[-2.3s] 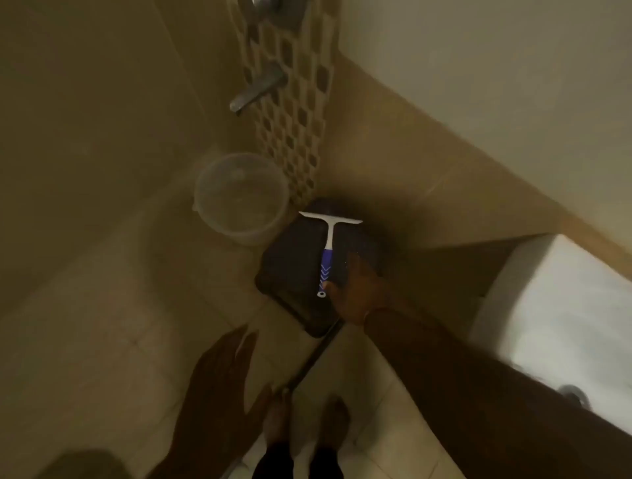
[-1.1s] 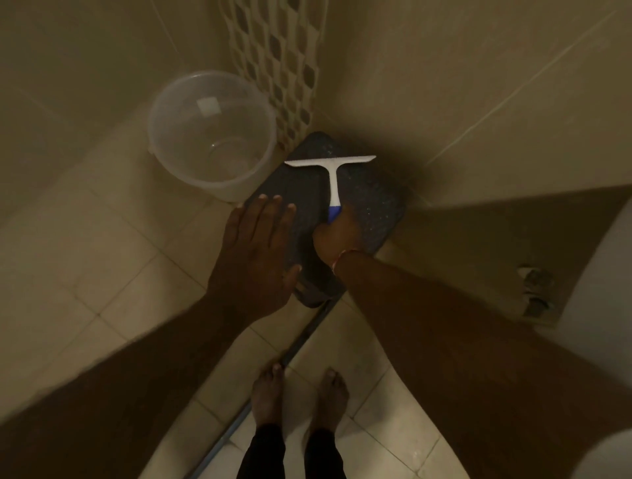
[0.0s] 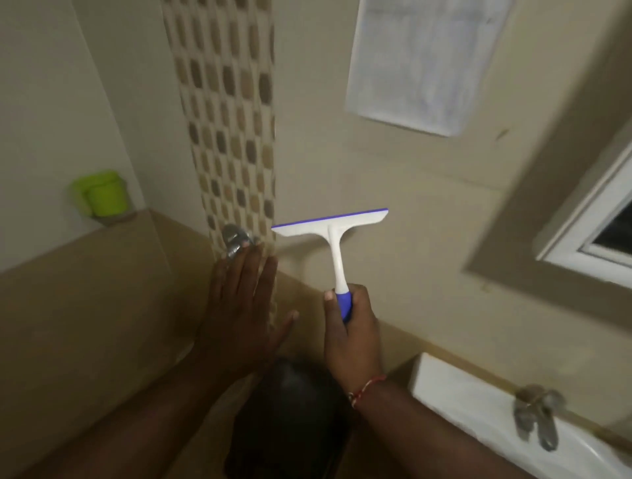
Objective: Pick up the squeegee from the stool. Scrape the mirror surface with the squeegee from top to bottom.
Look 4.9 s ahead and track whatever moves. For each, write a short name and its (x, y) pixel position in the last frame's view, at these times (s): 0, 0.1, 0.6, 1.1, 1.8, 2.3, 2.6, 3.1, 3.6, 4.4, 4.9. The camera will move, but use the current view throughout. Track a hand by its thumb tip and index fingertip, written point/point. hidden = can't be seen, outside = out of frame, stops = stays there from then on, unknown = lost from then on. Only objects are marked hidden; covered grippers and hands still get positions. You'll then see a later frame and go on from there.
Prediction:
white squeegee with blue handle: (337, 255) (359, 221) (605, 19) hidden hidden hidden hidden hidden hidden hidden hidden
left hand: (293, 302)/(266, 249) (306, 281)/(277, 219) (441, 188)/(415, 34) unknown
right hand: (331, 291)/(334, 303) (352, 265)/(356, 280) (584, 115)/(585, 164) unknown

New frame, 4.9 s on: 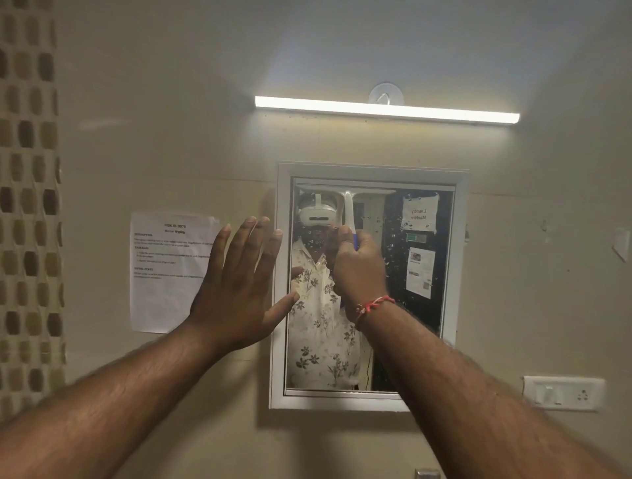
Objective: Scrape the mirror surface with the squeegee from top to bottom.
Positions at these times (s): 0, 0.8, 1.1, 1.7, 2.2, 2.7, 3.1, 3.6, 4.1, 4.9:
white squeegee with blue handle: (350, 213) (343, 258) (340, 278) (338, 323) (336, 353) (335, 380) (333, 408) (333, 414) (332, 427) (428, 257)
left hand: (294, 288)/(272, 227) (301, 301)/(281, 238) (299, 304)/(279, 241) (299, 314)/(279, 252) (297, 321)/(278, 260) (295, 325)/(278, 269) (300, 331)/(286, 273) (302, 332)/(289, 274) (307, 336)/(293, 276) (341, 303)/(326, 240)
right hand: (347, 224)/(338, 233) (341, 275)/(332, 285) (339, 297)/(330, 299) (335, 343)/(328, 349) (335, 380)/(327, 391) (332, 413)/(326, 427) (330, 443)/(325, 461) (328, 452)/(324, 470) (329, 464)/outside (429, 278)/(413, 282)

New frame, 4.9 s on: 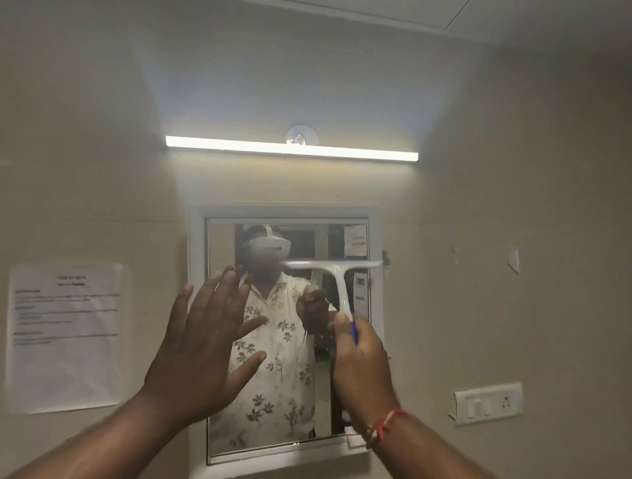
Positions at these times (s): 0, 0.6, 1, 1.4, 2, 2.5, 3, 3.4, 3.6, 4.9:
white squeegee with blue handle: (342, 290) (344, 241) (342, 246) (341, 259) (337, 285) (337, 318) (338, 382) (339, 419) (339, 439) (342, 478)
left hand: (259, 348)/(239, 282) (273, 332)/(252, 267) (275, 339)/(255, 274) (277, 343)/(257, 279) (279, 349)/(259, 283) (275, 358)/(257, 292) (282, 372)/(264, 306) (278, 384)/(263, 319) (276, 391)/(260, 327) (276, 405)/(259, 339)
right hand: (343, 312)/(330, 317) (345, 247)/(337, 262) (343, 254)/(334, 269) (341, 269)/(333, 285) (336, 297)/(325, 309) (337, 333)/(326, 343) (341, 408)/(331, 427) (340, 450)/(332, 469) (341, 472)/outside outside

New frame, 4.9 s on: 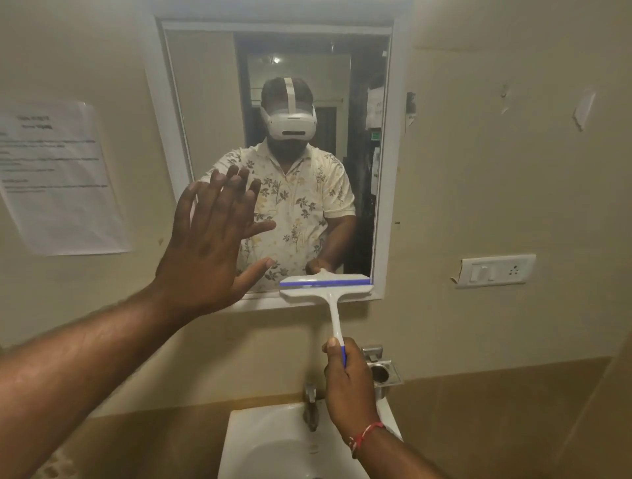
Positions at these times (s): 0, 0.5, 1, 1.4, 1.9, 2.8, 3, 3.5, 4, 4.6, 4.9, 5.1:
white squeegee with blue handle: (335, 316) (334, 212) (333, 63) (330, 37) (332, 44) (331, 50) (333, 55) (335, 97) (334, 161) (334, 214) (334, 232) (334, 249)
left hand: (267, 251)/(243, 183) (249, 207)/(216, 122) (249, 138)/(199, 28) (252, 120)/(202, 12) (252, 135)/(206, 33) (251, 140)/(207, 43) (251, 143)/(208, 46) (253, 151)/(215, 59) (273, 174)/(240, 90) (275, 210)/(245, 132) (273, 229)/(240, 157) (274, 247)/(240, 180)
right hand: (336, 340)/(326, 354) (332, 233)/(319, 256) (333, 75)/(314, 106) (332, 46)/(315, 79) (335, 59)/(320, 87) (333, 62)/(315, 90) (336, 69)/(321, 93) (336, 108)/(319, 124) (335, 178)/(319, 195) (337, 234)/(322, 245) (334, 251)/(321, 264) (335, 266)/(322, 284)

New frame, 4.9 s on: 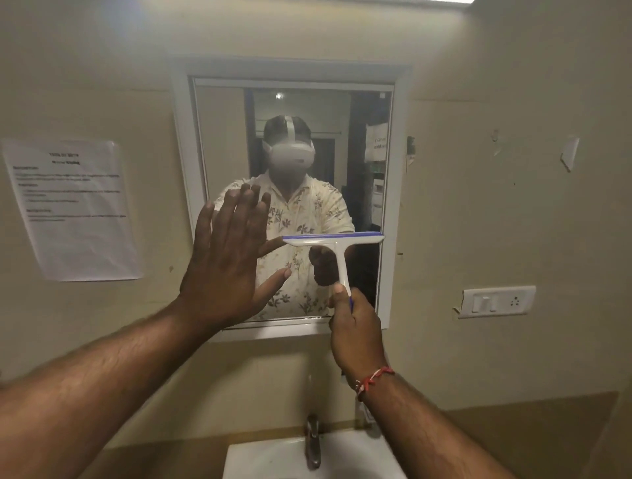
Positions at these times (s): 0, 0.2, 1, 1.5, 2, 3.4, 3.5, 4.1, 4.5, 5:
white squeegee with blue handle: (342, 267) (342, 282) (340, 318) (340, 345) (342, 343) (257, 101) (255, 104) (253, 110) (252, 113) (248, 156)
left hand: (285, 263)/(257, 197) (284, 280)/(255, 217) (294, 334)/(266, 278) (296, 350)/(271, 294) (291, 352)/(265, 298) (209, 163)/(156, 71) (209, 166)/(156, 75) (217, 175)/(165, 84) (222, 181)/(175, 95) (228, 204)/(187, 126)
right hand: (342, 285)/(329, 297) (342, 299)/(329, 316) (342, 341)/(332, 359) (340, 365)/(332, 387) (342, 363)/(334, 387) (263, 111)/(249, 131) (262, 114)/(250, 134) (256, 126)/(250, 139) (254, 124)/(249, 140) (245, 169)/(237, 179)

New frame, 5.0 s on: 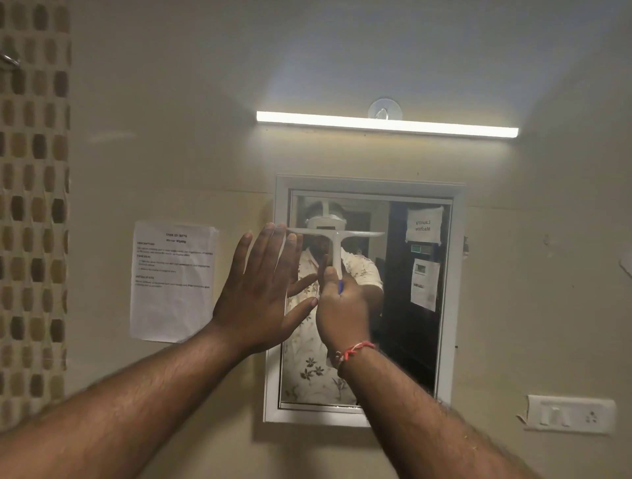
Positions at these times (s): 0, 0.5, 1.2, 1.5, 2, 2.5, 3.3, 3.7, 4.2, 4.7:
white squeegee with blue handle: (337, 257) (335, 289) (331, 345) (331, 370) (329, 403) (327, 429) (333, 436) (339, 338) (326, 239) (314, 243)
left hand: (316, 294)/(293, 232) (309, 319)/(287, 261) (312, 372)/(290, 311) (308, 403)/(286, 340) (302, 440)/(283, 372) (301, 461)/(281, 392) (298, 459)/(278, 390) (312, 373)/(289, 306) (329, 281)/(307, 211) (323, 275)/(296, 209)
right hand: (333, 267)/(326, 274) (330, 304)/(322, 305) (329, 365)/(316, 376) (328, 392)/(318, 399) (327, 430)/(317, 446) (325, 456)/(316, 475) (330, 463)/outside (341, 365)/(337, 383) (329, 240)/(342, 252) (320, 243)/(338, 251)

